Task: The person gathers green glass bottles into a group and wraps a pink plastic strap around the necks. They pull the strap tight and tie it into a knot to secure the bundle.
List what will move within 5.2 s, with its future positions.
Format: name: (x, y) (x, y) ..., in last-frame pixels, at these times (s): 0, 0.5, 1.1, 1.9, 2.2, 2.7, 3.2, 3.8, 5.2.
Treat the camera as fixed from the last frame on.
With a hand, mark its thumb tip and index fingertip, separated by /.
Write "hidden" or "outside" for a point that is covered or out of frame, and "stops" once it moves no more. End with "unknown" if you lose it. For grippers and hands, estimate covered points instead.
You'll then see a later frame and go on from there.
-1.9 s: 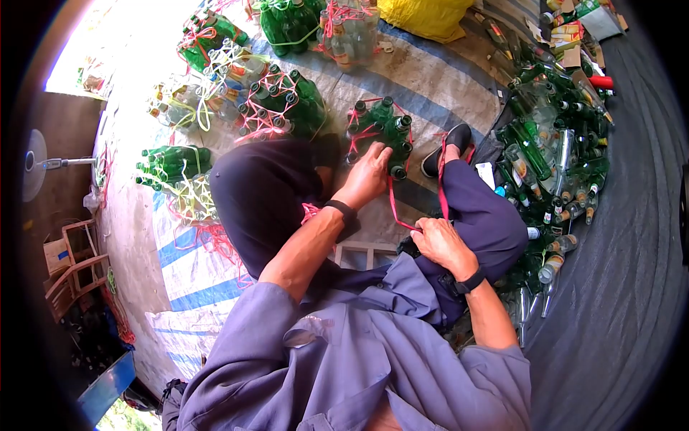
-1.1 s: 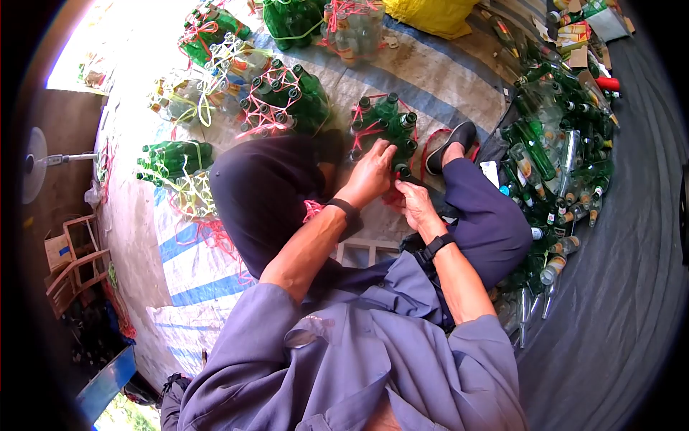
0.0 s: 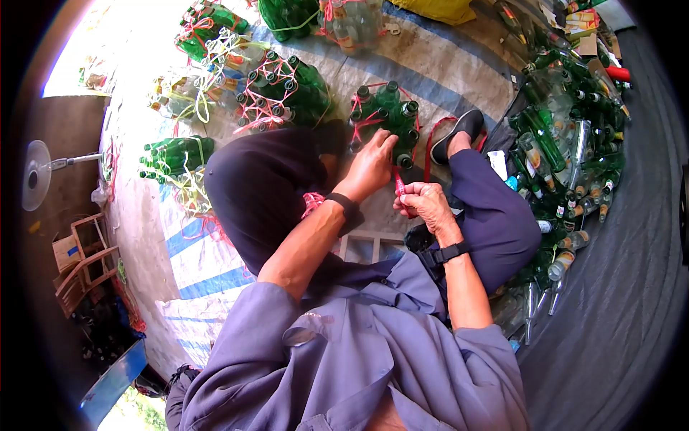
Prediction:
pink plastic strap: (401, 190) (398, 190) (398, 191) (403, 190) (405, 193) (418, 172) (415, 153) (412, 153) (406, 150)
left hand: (386, 158)/(397, 135) (387, 159)/(397, 136) (391, 157)/(398, 135) (389, 160)/(399, 135) (390, 158)/(398, 133) (388, 158)/(396, 134) (391, 157)/(399, 135) (400, 163)/(412, 141) (388, 148)/(389, 144)
right hand: (402, 193)/(398, 192) (399, 200)/(395, 198) (399, 201)/(395, 200) (405, 196)/(403, 203) (407, 201)/(410, 209) (428, 174)/(433, 180) (426, 145)/(428, 149) (416, 149)/(420, 150) (421, 147)/(423, 145)

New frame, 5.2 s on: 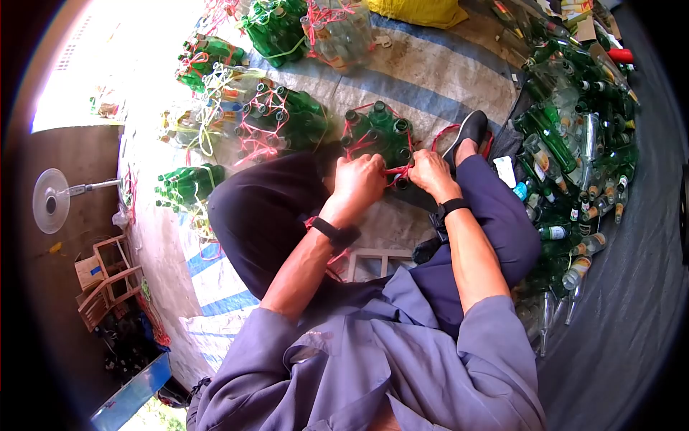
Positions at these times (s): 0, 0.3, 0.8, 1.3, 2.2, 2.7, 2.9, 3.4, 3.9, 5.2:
pink plastic strap: (398, 170) (396, 169) (396, 169) (394, 168) (406, 169) (414, 164) (416, 163) (421, 160) (406, 165) (411, 143)
left hand: (378, 172)/(378, 167) (372, 163)/(371, 158) (369, 166)/(367, 160) (368, 159)/(369, 157) (391, 174)/(395, 161) (404, 185)/(409, 174) (401, 189)/(410, 176) (396, 187)/(406, 177) (390, 190)/(404, 171) (391, 189)/(405, 170)
right hand: (414, 166)/(418, 162) (418, 166)/(418, 166) (417, 167)/(418, 166) (417, 166)/(417, 166) (420, 168)/(421, 169) (418, 160)/(421, 165) (416, 156)/(420, 162) (426, 152)/(431, 156) (418, 153)/(421, 153) (415, 135)/(420, 135)

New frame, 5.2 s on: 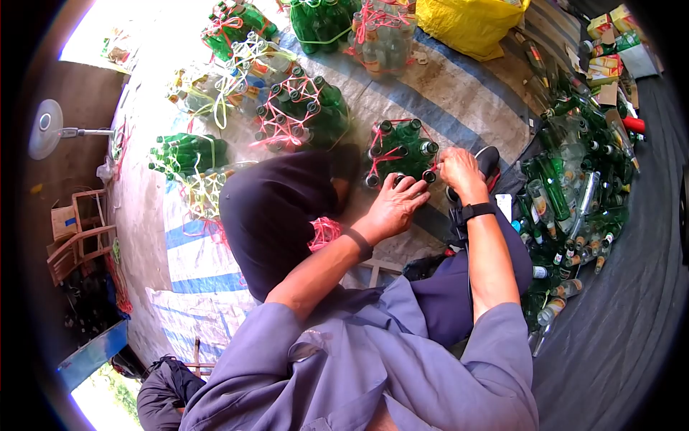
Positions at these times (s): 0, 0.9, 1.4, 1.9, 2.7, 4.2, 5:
pink plastic strap: (435, 167) (432, 164) (432, 163) (433, 166) (421, 160) (451, 166) (450, 167)
left hand: (410, 207)/(428, 192) (425, 186)/(417, 181) (423, 184)/(421, 175) (416, 176)/(422, 169) (393, 139)/(393, 139) (426, 185)/(440, 172) (399, 208)/(398, 172)
right hand: (441, 160)/(445, 161) (436, 162)/(437, 164) (425, 158)/(436, 164) (432, 162)/(434, 162) (436, 168)/(432, 169) (468, 158)/(474, 162) (472, 161)/(474, 163)

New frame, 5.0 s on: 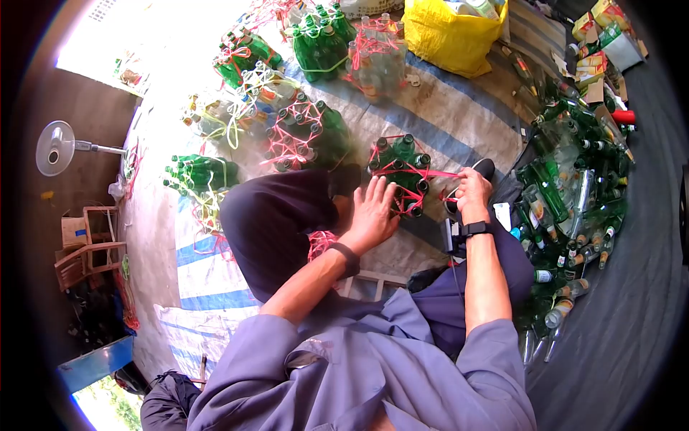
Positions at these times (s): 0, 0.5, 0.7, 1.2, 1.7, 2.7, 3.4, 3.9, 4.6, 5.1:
bundle of green glass bottles: (399, 175) (403, 181) (400, 183) (404, 188) stops
pink plastic strap: (441, 175) (434, 196) (423, 209) (407, 226) (410, 235) (408, 240) (410, 228) stops
left hand: (396, 216)/(393, 182) (375, 209)/(363, 169) (370, 207)/(362, 172) (371, 175)/(361, 168) (392, 205)/(379, 205) (408, 270)/(411, 266) (399, 215)/(424, 196) stops
right hand: (462, 167)/(463, 169) (449, 192)/(449, 189) (433, 214)/(430, 215) (413, 245)/(411, 242) (414, 253)/(416, 247) (413, 226)/(405, 227) (413, 227)/(411, 236) (411, 229)/(409, 237) (404, 232)/(401, 240) (407, 235)/(402, 243)

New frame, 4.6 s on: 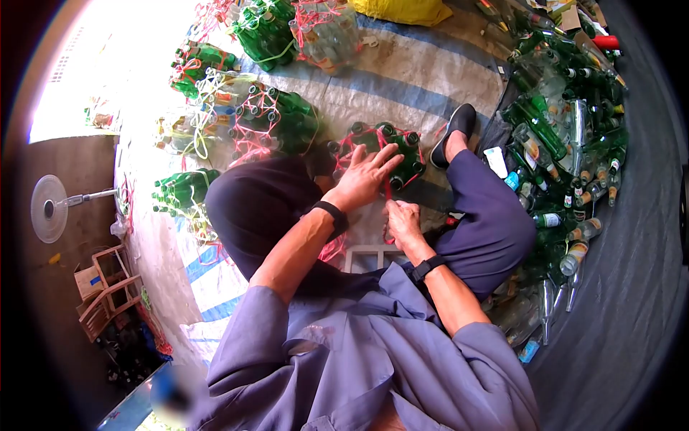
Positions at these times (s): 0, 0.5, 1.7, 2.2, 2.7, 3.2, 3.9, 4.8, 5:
pink plastic strap: (389, 194) (389, 195) (394, 201) (406, 182) (413, 183) (411, 181) (410, 179) (400, 175) (401, 174)
left hand: (376, 176)/(402, 154) (376, 179)/(399, 155) (381, 179)/(394, 162) (379, 184)/(394, 160) (384, 177)/(397, 158) (400, 179)/(415, 152) (404, 176)/(408, 159) (382, 154)/(382, 152) (381, 149)/(382, 148)
right hand: (385, 200)/(384, 209) (390, 202)/(387, 211) (398, 182)/(403, 187) (412, 177)/(415, 181) (415, 176)/(416, 180) (409, 172)/(415, 179) stops

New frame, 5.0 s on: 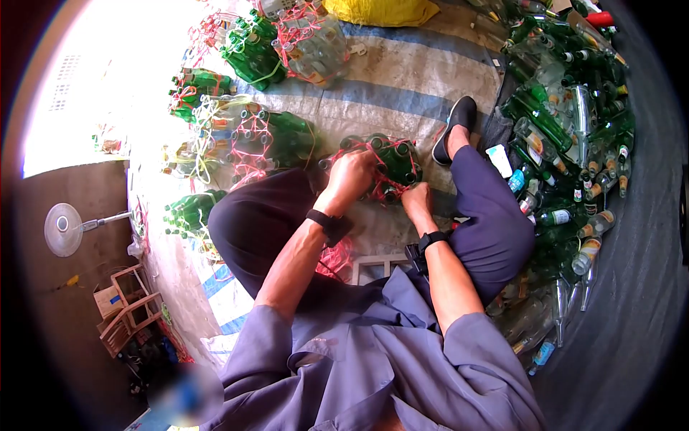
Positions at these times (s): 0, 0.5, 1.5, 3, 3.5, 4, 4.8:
bundle of green glass bottles: (374, 168) (373, 168) (368, 176) (375, 180) (376, 179) (374, 180) (365, 184)
pink plastic strap: (395, 185) (395, 183) (400, 194) (388, 224) (399, 222) (396, 223) (393, 219)
left hand: (370, 163)/(371, 162) (376, 157)/(378, 157) (385, 196)/(376, 160) (374, 173)/(366, 165) (366, 171)/(365, 167) (365, 172)/(365, 167) (377, 210)/(377, 193)
right hand: (400, 184)/(409, 188) (404, 189)/(411, 195) (403, 197)/(399, 207) (389, 233)/(392, 241) (407, 228)/(410, 236) (402, 231)/(409, 238) (401, 207)/(405, 213)

